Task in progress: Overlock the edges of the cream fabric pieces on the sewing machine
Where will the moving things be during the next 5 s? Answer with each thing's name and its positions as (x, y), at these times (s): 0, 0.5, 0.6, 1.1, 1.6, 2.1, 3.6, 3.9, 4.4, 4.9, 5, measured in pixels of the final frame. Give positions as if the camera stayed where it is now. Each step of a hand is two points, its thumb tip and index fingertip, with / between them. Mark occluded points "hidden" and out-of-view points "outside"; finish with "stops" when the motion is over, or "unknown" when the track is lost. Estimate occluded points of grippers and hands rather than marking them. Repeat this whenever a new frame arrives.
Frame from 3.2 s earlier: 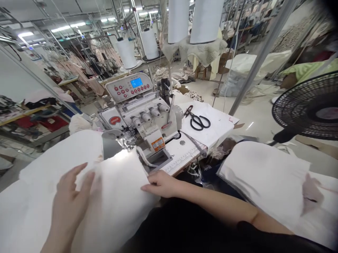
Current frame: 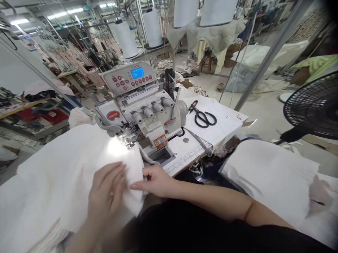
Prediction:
cream fabric piece: (98, 176) (99, 172) (97, 171) (95, 168) (95, 165) (92, 166) (84, 185) (83, 186) (93, 172) (92, 158) (89, 154)
left hand: (122, 180)/(128, 168) (130, 169)/(139, 156) (130, 170)/(139, 156) (128, 166)/(137, 154) (130, 165)/(137, 150) (129, 171)/(136, 159) (119, 229)/(121, 227) (112, 237)/(120, 238) (107, 196)/(117, 183) (105, 181)/(126, 166) (105, 176)/(125, 160)
right hand: (130, 191)/(139, 188) (129, 191)/(136, 185) (129, 186)/(138, 185) (131, 179)/(136, 174) (132, 176)/(137, 176) (133, 184)/(142, 188) (126, 228)/(126, 227) (128, 236)/(116, 230) (142, 217)/(135, 222) (147, 172)/(139, 175) (144, 165)/(137, 167)

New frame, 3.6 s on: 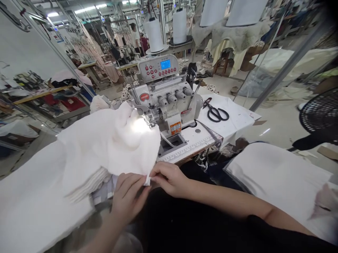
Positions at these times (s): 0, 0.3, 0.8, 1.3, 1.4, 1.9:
cream fabric piece: (121, 144) (123, 143) (129, 135) (127, 126) (124, 124) (103, 127)
left hand: (143, 182)/(147, 179) (141, 183)/(149, 183) (136, 157)/(144, 148) (133, 147)/(150, 139) (133, 144)/(148, 135) (130, 129)/(140, 127)
right hand: (153, 178)/(152, 179) (154, 182)/(147, 176) (165, 172)/(159, 175) (167, 145)/(161, 146) (165, 140)/(158, 141) (168, 140)/(162, 138)

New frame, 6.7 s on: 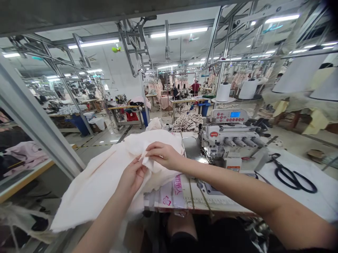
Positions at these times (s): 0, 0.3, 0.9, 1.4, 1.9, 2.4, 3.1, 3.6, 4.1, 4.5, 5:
cream fabric piece: (121, 179) (118, 180) (117, 179) (125, 172) (91, 195) (141, 195) (186, 198) (198, 193) (197, 189) (198, 191) (198, 187)
left hand: (146, 160)/(144, 153) (146, 153)/(141, 148) (148, 154)/(143, 149) unknown
right hand: (151, 157)/(146, 158) (147, 153)/(149, 154) (147, 147)/(149, 149) (132, 159)/(138, 157) (129, 179)/(147, 175) (173, 165)/(178, 167) (217, 231)/(215, 219) (217, 165)/(217, 166) (217, 161)/(218, 163) (218, 158)/(216, 159) (218, 195)/(225, 203)

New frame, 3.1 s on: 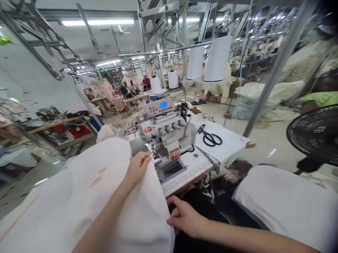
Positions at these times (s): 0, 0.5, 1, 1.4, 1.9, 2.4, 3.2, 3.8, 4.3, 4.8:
cream fabric piece: (129, 211) (141, 197) (143, 192) (145, 193) (142, 190) (150, 184) (136, 181) (131, 175) (133, 169) (132, 166)
left hand: (150, 156)/(151, 158) (155, 157)/(155, 158) (152, 154)/(149, 152) (148, 153)/(147, 150) (140, 162)/(138, 165) (147, 162)/(150, 159) unknown
right hand: (165, 221)/(165, 208) (157, 158)/(158, 159) (159, 154)/(160, 155) (159, 151)/(159, 151) (160, 187)/(169, 189) (168, 191)/(181, 190) (165, 191)/(167, 193) (157, 180)/(162, 179) (157, 170)/(165, 172) (157, 172)/(165, 175)

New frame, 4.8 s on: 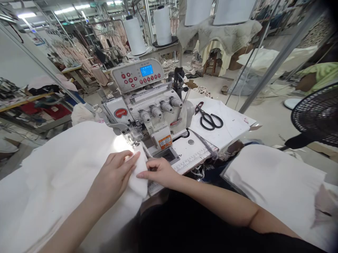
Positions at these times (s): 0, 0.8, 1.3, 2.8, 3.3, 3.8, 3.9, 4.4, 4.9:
cream fabric piece: (95, 176) (94, 167) (94, 165) (96, 157) (102, 155) (98, 161) (96, 162) (99, 159) (89, 156)
left hand: (132, 166)/(140, 153) (131, 167)/(141, 152) (128, 167)/(140, 154) (130, 167)/(139, 154) (140, 192)/(141, 181) (132, 193)/(139, 187) (131, 196)/(140, 190) (134, 193)/(137, 189) (118, 180)/(134, 160)
right hand: (137, 177)/(150, 177) (136, 170)/(145, 174) (139, 165)/(145, 169) (144, 183)/(158, 185) (149, 186)/(147, 187) (146, 191)/(141, 194) (146, 192)/(142, 196) (145, 191)/(138, 194) (151, 174)/(148, 177)

